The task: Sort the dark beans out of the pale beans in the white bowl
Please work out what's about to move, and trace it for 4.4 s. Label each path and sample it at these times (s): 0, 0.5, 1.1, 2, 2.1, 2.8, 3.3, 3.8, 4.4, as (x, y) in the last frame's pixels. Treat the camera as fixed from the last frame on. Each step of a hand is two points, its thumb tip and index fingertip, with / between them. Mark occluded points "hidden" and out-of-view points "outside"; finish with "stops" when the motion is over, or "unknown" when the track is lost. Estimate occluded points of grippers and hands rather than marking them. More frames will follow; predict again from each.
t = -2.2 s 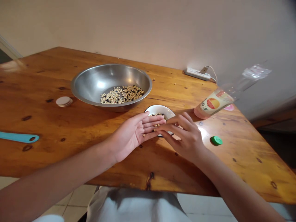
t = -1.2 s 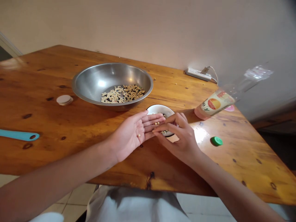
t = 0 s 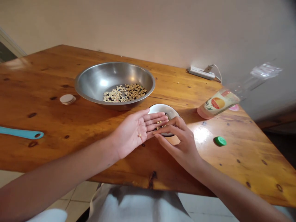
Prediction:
right hand: (158, 134)/(155, 133) (156, 135)/(153, 136) (175, 124)/(171, 125) (178, 113)/(178, 113) (176, 116)/(178, 115) (180, 114)/(179, 112) (181, 112)/(182, 112) (178, 114)/(174, 114) (168, 127)/(167, 127)

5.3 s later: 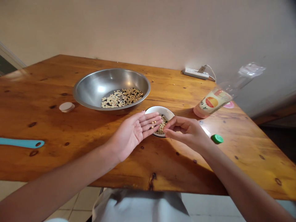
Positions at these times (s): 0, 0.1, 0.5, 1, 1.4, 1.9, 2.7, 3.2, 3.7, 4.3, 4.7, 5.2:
left hand: (146, 113)/(158, 112) (147, 113)/(159, 112) (148, 114)/(157, 112) (147, 114)/(158, 112) (148, 113)/(156, 108) (147, 115)/(156, 109) (148, 114)/(155, 110) (150, 114)/(157, 110) (150, 114)/(158, 112) (153, 116)/(159, 112) (150, 115)/(156, 111) (158, 120)/(159, 117)
right hand: (163, 132)/(165, 132) (163, 130)/(165, 131) (163, 130)/(165, 132) (161, 129)/(161, 129) (160, 126)/(159, 127) (160, 124)/(161, 126) (160, 125)/(159, 126) (160, 124)/(159, 125) (160, 125)/(159, 125) (160, 124)/(160, 125) (170, 116)/(169, 117) (163, 120)/(162, 120)

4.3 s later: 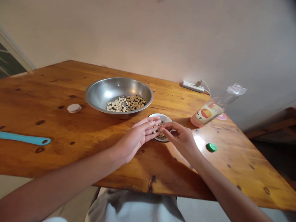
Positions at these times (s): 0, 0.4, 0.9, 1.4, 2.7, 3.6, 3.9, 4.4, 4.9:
left hand: (155, 121)/(161, 118) (153, 120)/(159, 118) (160, 125)/(161, 123) (161, 125)/(161, 125) (149, 111)/(157, 114) (153, 114)/(162, 117) (155, 116)/(163, 118) (149, 113)/(159, 114) (152, 116)/(158, 115)
right hand: (161, 129)/(160, 130) (170, 122)/(169, 123) (164, 126)/(162, 126) (165, 126)/(162, 124) (164, 130)/(164, 133) (163, 129)/(162, 131) (162, 129)/(161, 130) (160, 129)/(159, 131) (178, 118)/(176, 118)

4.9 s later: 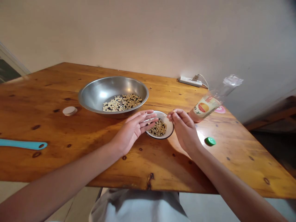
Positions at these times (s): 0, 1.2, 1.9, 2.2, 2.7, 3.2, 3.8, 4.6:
left hand: (147, 113)/(153, 112) (148, 111)/(153, 111) (148, 113)/(157, 113) (148, 113)/(157, 114) (149, 113)/(158, 115) (149, 113)/(158, 115) (159, 124)/(160, 118) (157, 121)/(156, 121)
right hand: (174, 114)/(172, 114) (161, 124)/(160, 123) (163, 125)/(160, 126) (164, 125)/(161, 127) (163, 126)/(160, 127) (160, 124)/(158, 125) (165, 119)/(163, 119) (161, 123)/(158, 119)

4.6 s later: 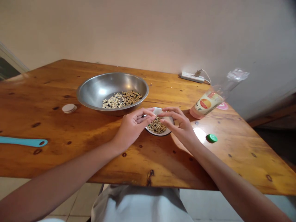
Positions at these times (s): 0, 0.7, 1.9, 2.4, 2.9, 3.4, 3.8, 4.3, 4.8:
left hand: (156, 118)/(156, 118) (148, 109)/(155, 111) (149, 109)/(160, 112) (150, 110)/(161, 114) (147, 109)/(157, 112) (150, 112)/(158, 113) (157, 118)/(156, 118) (156, 118)/(155, 118) (157, 120)/(158, 122)
right hand: (161, 120)/(158, 116) (164, 119)/(165, 121) (159, 125)/(160, 130) (159, 126)/(160, 130) (158, 124)/(158, 127) (160, 122)/(160, 124) (161, 121)/(161, 122) (161, 121)/(159, 118) (160, 122)/(157, 120)

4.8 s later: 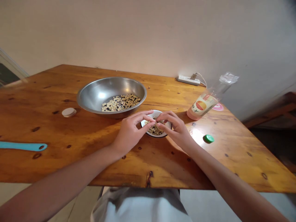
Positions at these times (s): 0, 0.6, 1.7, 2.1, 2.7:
left hand: (155, 122)/(155, 124) (150, 117)/(150, 118) (149, 113)/(153, 113) (155, 124)/(158, 125) (163, 123)/(165, 120)
right hand: (158, 124)/(155, 122) (159, 122)/(154, 121) (166, 117)/(165, 124) (170, 114)/(171, 125) (163, 122)/(159, 127)

